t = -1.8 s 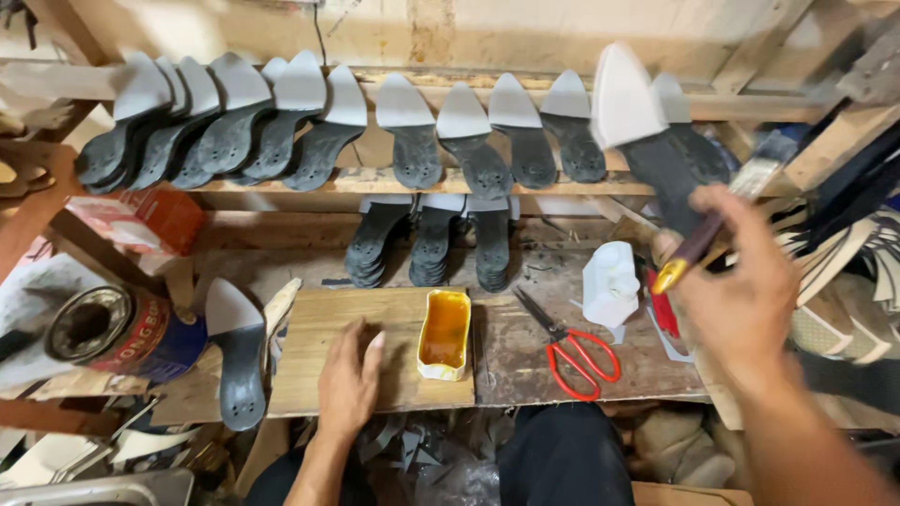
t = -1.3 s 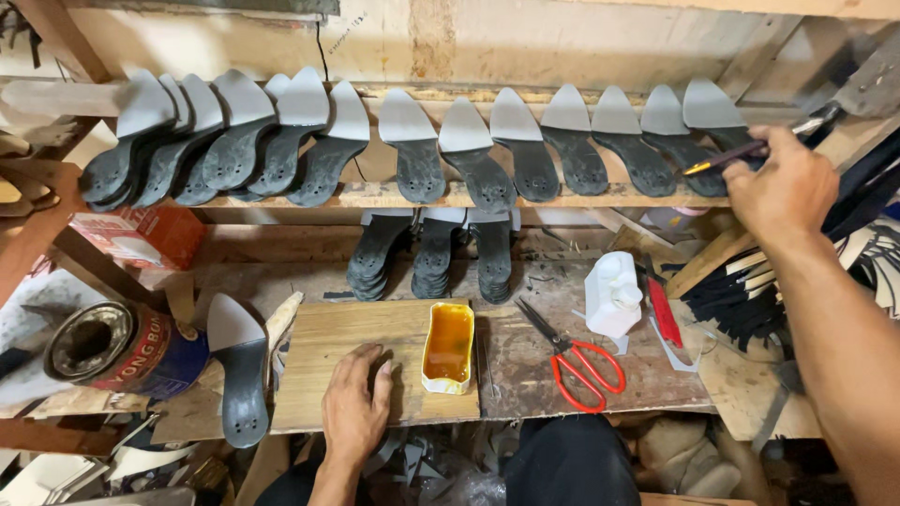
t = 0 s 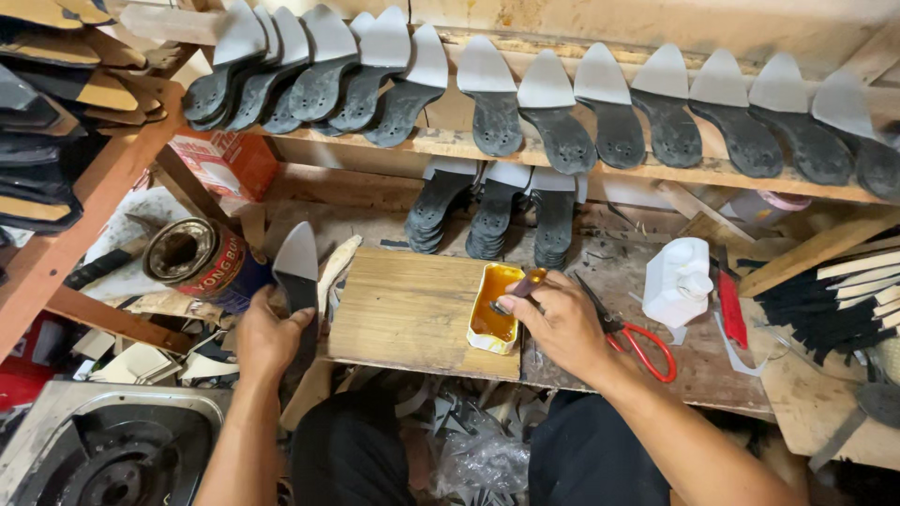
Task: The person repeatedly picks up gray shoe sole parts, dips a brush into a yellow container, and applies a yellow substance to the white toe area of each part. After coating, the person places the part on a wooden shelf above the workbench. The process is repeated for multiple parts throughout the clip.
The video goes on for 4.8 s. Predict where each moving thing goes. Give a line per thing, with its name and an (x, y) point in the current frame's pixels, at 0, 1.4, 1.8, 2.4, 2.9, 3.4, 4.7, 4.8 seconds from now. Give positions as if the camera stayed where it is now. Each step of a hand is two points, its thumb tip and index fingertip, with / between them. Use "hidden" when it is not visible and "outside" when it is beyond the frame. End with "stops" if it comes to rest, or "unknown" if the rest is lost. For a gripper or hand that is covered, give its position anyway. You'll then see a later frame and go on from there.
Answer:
brush with purple and yellow handle: (520, 288) (515, 376) (555, 342) (568, 352) (557, 369) (558, 350) (588, 370) (620, 352)
gray sole with white toe: (295, 292) (473, 396) (488, 407) (489, 404) (483, 394) (490, 400) (485, 310) (510, 278)
left hand: (309, 310)/(274, 288) (475, 412)/(484, 390) (490, 424)/(495, 399) (489, 428)/(497, 405) (481, 418)/(493, 393) (490, 422)/(500, 401) (441, 316)/(456, 316) (426, 298)/(432, 292)
right hand: (507, 303)/(511, 296) (504, 390)/(511, 376) (530, 348)/(536, 339) (537, 357)/(543, 348) (529, 382)/(534, 366) (531, 364)/(532, 351) (546, 396)/(570, 334) (570, 374)/(605, 313)

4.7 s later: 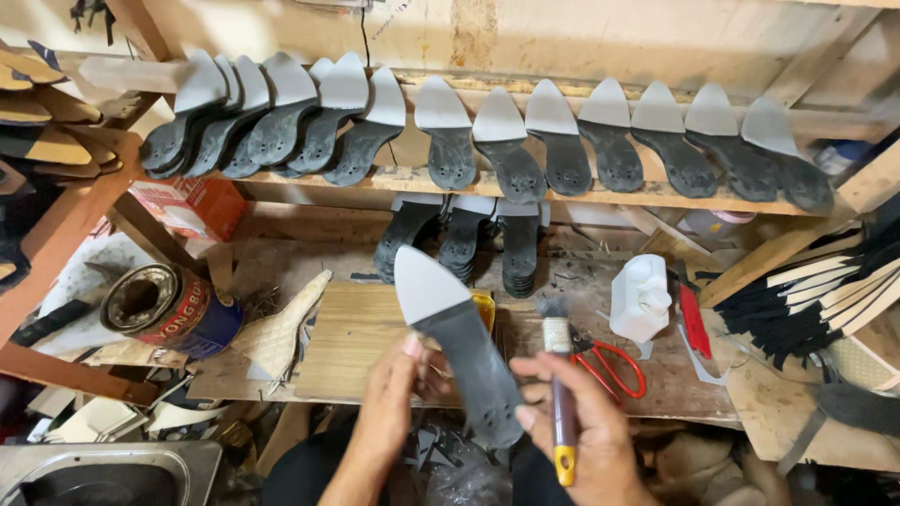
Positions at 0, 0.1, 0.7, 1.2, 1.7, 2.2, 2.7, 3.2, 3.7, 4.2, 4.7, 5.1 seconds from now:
brush with purple and yellow handle: (561, 391) (587, 371) (568, 158) (554, 230) (559, 268) (562, 271) (566, 274) (570, 277) hidden hidden hidden hidden
gray sole with white toe: (457, 337) (476, 304) (496, 130) (486, 130) stops
stack of gray soles: (519, 249) (519, 249) (519, 249) (519, 249) (519, 249) (514, 239) (528, 252) (533, 281) (519, 246) stops
stack of gray soles: (405, 232) (405, 232) (405, 232) (405, 232) (405, 232) (405, 232) (405, 232) (405, 232) (405, 232) (407, 238) (392, 240) (383, 231)
left hand: (415, 346)/(431, 345) (399, 329)/(407, 321) (391, 327)/(386, 317) (390, 329)/(386, 320) (383, 348)/(377, 338) (382, 370)/(382, 361) (389, 333)/(386, 322) (393, 332)/(388, 320) (393, 321)/(388, 310) (425, 234)/(415, 234) (401, 232)/(386, 243) (472, 230)/(445, 226)
right hand: (523, 420)/(541, 356) (543, 396)/(571, 333) (533, 185)/(556, 126) (524, 246)/(534, 214) (547, 271)/(572, 250) (514, 255)/(565, 226) (520, 232)/(543, 217) (539, 300)/(587, 262) (520, 245)/(566, 224) (545, 260)/(582, 252) stops

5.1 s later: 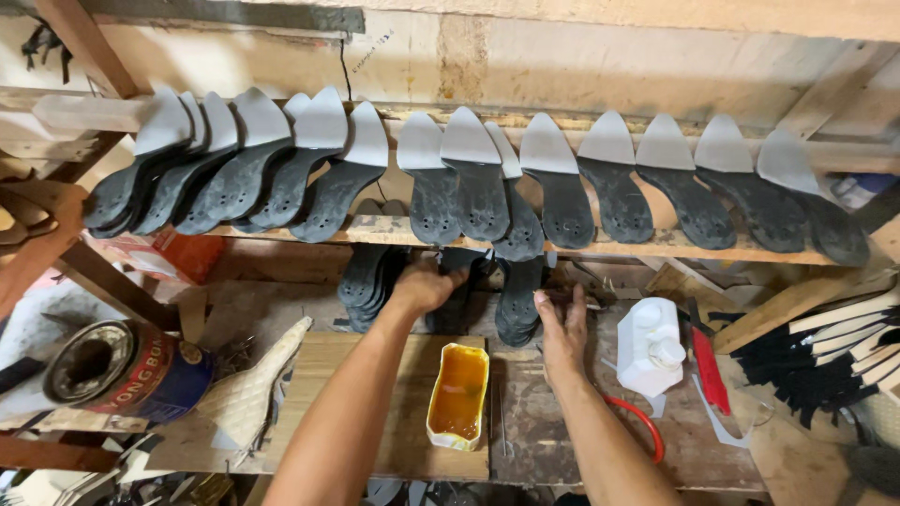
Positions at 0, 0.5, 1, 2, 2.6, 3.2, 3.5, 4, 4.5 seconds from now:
brush with purple and yellow handle: hidden hidden hidden (582, 366) (503, 364) (483, 368) (480, 371) (508, 392) (522, 433)
stack of gray soles: (454, 288) (458, 289) (376, 376) (347, 397) (336, 411) stops
gray sole with white toe: hidden hidden hidden hidden (417, 467) (408, 472) (413, 473) (419, 458) (436, 472)
left hand: (467, 265)/(438, 259) (475, 276)/(458, 259) (367, 420)/(349, 362) (368, 440)/(305, 389) (421, 475)/(429, 446) (411, 488)/(419, 469) (414, 486)/(424, 468) (422, 468)/(431, 456) (439, 488)/(449, 469)
right hand: (540, 297)/(577, 285) (539, 295)/(574, 283) (543, 287)/(579, 276) (580, 365)/(562, 346) (486, 380)/(493, 364) (473, 382)/(483, 373) (471, 389)/(481, 375) (499, 409)/(502, 396) (498, 459)/(497, 442)

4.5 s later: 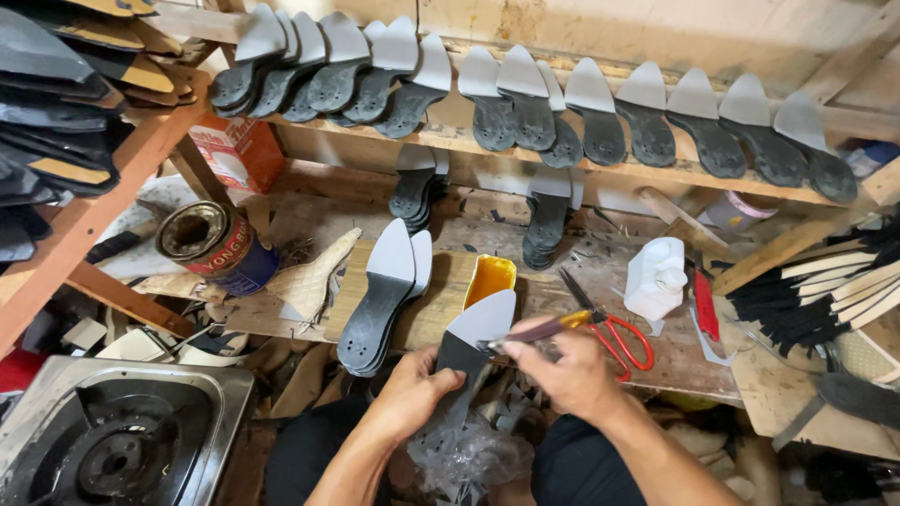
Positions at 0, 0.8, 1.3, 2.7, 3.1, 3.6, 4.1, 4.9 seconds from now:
brush with purple and yellow handle: (539, 330) (563, 333) (567, 331) (526, 396) (539, 345) hidden hidden (505, 286)
gray sole with white toe: (458, 365) (475, 377) (472, 376) (456, 343) (452, 276) outside outside hidden
left hand: (461, 377)/(470, 366) (476, 394)/(485, 380) (473, 397)/(482, 382) (459, 358)/(462, 341) (451, 344)/(458, 315) outside outside (392, 316)/(371, 286)
right hand: (516, 349)/(516, 337) (537, 340)/(540, 329) (539, 331)/(543, 320) (496, 416)/(515, 376) (494, 372)/(515, 328) unknown

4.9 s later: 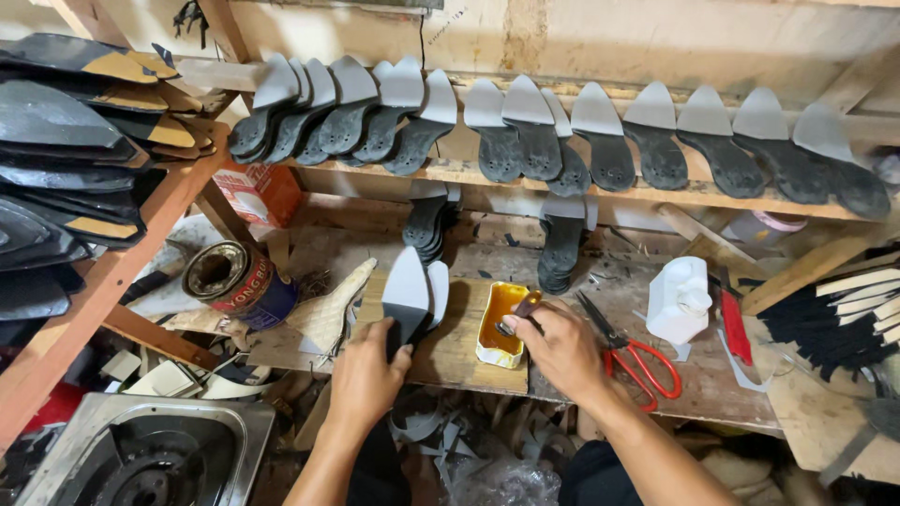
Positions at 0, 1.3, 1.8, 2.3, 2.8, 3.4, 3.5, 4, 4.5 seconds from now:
brush with purple and yellow handle: (520, 312) (513, 399) (571, 388) (547, 390) (582, 365) (577, 397) (554, 437) (578, 404) (555, 416)
gray sole with white toe: (402, 309) (486, 430) (486, 429) (494, 434) (500, 440) (498, 431) (486, 428) (493, 431) (492, 394)
left hand: (409, 345)/(387, 315) (487, 460)/(488, 429) (487, 456)/(491, 424) (492, 467)/(492, 440) (497, 471)/(504, 440) (494, 469)/(504, 435) (489, 463)/(497, 428) (493, 466)/(501, 435) (500, 421)/(499, 400)
right hand: (509, 319)/(518, 316) (495, 415)/(501, 399) (549, 396)/(550, 387) (523, 397)/(527, 386) (558, 372)/(561, 354) (554, 404)/(562, 384) (538, 439)/(542, 419) (561, 405)/(567, 390) (518, 445)/(560, 383)

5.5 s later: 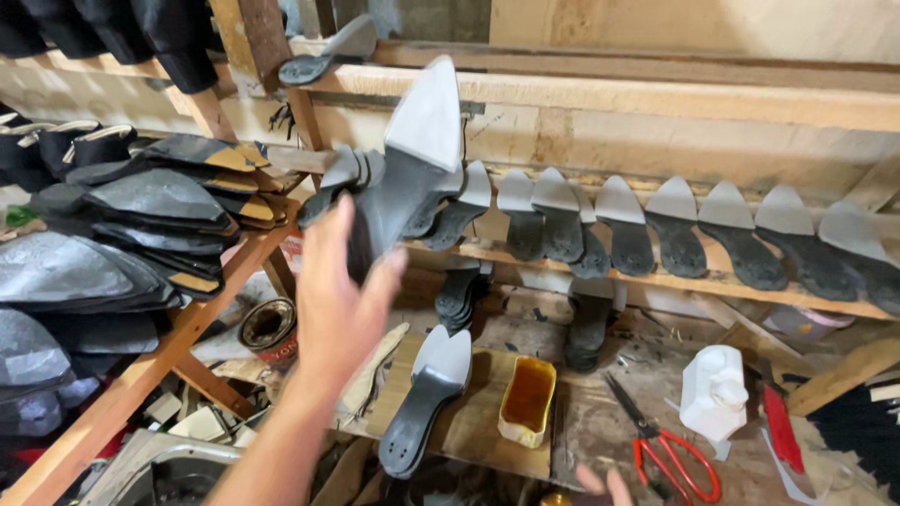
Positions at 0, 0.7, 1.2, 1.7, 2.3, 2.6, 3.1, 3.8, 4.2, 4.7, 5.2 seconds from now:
brush with purple and yellow handle: hidden hidden hidden (553, 389) (576, 388) (572, 430) (530, 500) (561, 499) outside outside outside
gray sole with white toe: (404, 171) (380, 52) (366, 65) hidden hidden hidden hidden hidden hidden hidden hidden
gray sole with white toe: hidden hidden hidden (431, 375) (453, 489) outside outside outside outside outside (483, 456)
left hand: (397, 262)/(346, 205) (391, 62)/(358, 56) (409, 304)/(388, 274) (435, 407)/(417, 378) outside/(458, 477) outside outside outside outside outside (481, 465)/(488, 442)

